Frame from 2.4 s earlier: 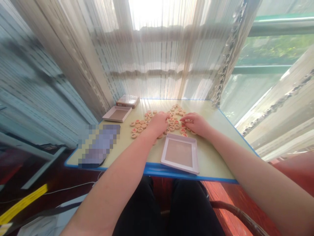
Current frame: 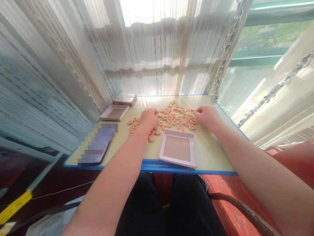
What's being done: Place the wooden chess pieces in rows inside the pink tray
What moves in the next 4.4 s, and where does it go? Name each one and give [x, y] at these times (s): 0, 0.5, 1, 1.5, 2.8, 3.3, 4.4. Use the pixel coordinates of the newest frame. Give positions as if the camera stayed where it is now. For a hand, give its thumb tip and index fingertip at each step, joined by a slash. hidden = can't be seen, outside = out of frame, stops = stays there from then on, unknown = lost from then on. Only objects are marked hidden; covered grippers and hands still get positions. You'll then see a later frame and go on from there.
left hand: [156, 115]/[159, 116] [158, 115]/[159, 117] [163, 117]/[163, 117] [164, 117]/[164, 118] [166, 114]/[162, 119] [163, 113]/[162, 118] [165, 116]/[161, 118]

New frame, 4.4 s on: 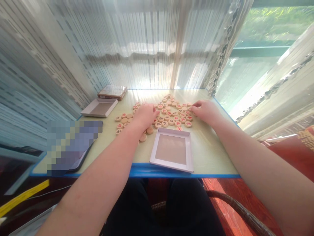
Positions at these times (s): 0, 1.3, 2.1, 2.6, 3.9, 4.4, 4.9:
left hand: [158, 111]/[155, 113] [153, 110]/[156, 107] [158, 110]/[160, 108] [160, 111]/[163, 109] [157, 110]/[158, 111] stops
right hand: [191, 108]/[192, 108] [188, 104]/[188, 104] [188, 105]/[187, 109] [188, 106]/[187, 107] [190, 107]/[185, 107] [189, 107]/[185, 107] [179, 109]/[176, 108]

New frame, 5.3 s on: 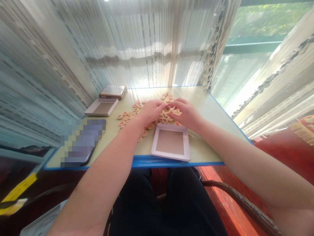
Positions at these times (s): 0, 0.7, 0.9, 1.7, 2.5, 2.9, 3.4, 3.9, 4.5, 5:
left hand: [167, 103]/[165, 112] [167, 103]/[165, 111] [159, 104]/[157, 107] [156, 107]/[155, 109] [158, 106]/[156, 109] [160, 106]/[159, 103] [160, 107]/[158, 105] [159, 108]/[157, 108] stops
right hand: [168, 113]/[166, 107] [167, 114]/[167, 110] [166, 118]/[167, 116] [168, 117]/[170, 116] [169, 115]/[170, 114] [172, 110]/[172, 103] [170, 110]/[166, 105] [168, 113]/[165, 108] [167, 116]/[165, 111] [168, 116]/[166, 112]

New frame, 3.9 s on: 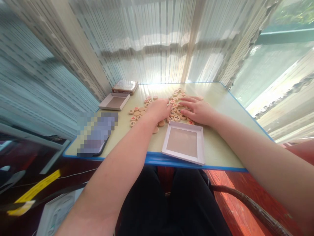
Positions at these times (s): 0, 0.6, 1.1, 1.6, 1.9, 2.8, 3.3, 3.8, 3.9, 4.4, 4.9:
left hand: [171, 105]/[168, 106] [171, 106]/[168, 108] [171, 106]/[168, 108] [171, 107]/[168, 108] [171, 107]/[168, 108] [171, 107]/[168, 108] [171, 106]/[168, 108] [160, 100]/[150, 98] [161, 101]/[151, 98] [163, 102]/[158, 98] [163, 104]/[162, 99]
right hand: [181, 112]/[177, 106] [180, 115]/[177, 110] [180, 114]/[178, 111] [182, 114]/[179, 112] [183, 113]/[178, 111] [185, 109]/[183, 106] [190, 103]/[189, 101] [189, 103]/[189, 102] [189, 104]/[188, 104] [189, 107]/[186, 105] [188, 108]/[185, 105]

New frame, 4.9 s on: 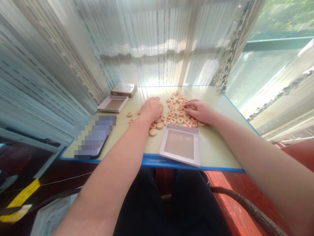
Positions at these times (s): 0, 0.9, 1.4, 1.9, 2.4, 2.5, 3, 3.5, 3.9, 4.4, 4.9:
left hand: [162, 106]/[161, 101] [163, 106]/[163, 106] [164, 105]/[164, 109] [166, 107]/[164, 112] [157, 103]/[159, 102] [158, 106]/[160, 105] [161, 117]/[162, 114] [164, 113]/[164, 111] [156, 112]/[159, 109] [160, 109]/[161, 110] [155, 109]/[155, 108]

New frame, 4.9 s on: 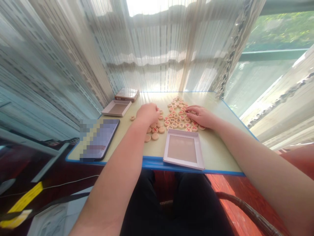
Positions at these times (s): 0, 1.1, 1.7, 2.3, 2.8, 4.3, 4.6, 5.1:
left hand: [157, 114]/[157, 112] [159, 110]/[157, 110] [159, 108]/[160, 111] [161, 108]/[162, 110] [159, 107]/[159, 109] [162, 114]/[159, 115] [161, 112]/[160, 114] [157, 109]/[156, 110]
right hand: [187, 113]/[185, 112] [188, 110]/[185, 109] [196, 112]/[196, 112] [197, 112]/[197, 109] [195, 113]/[191, 113] stops

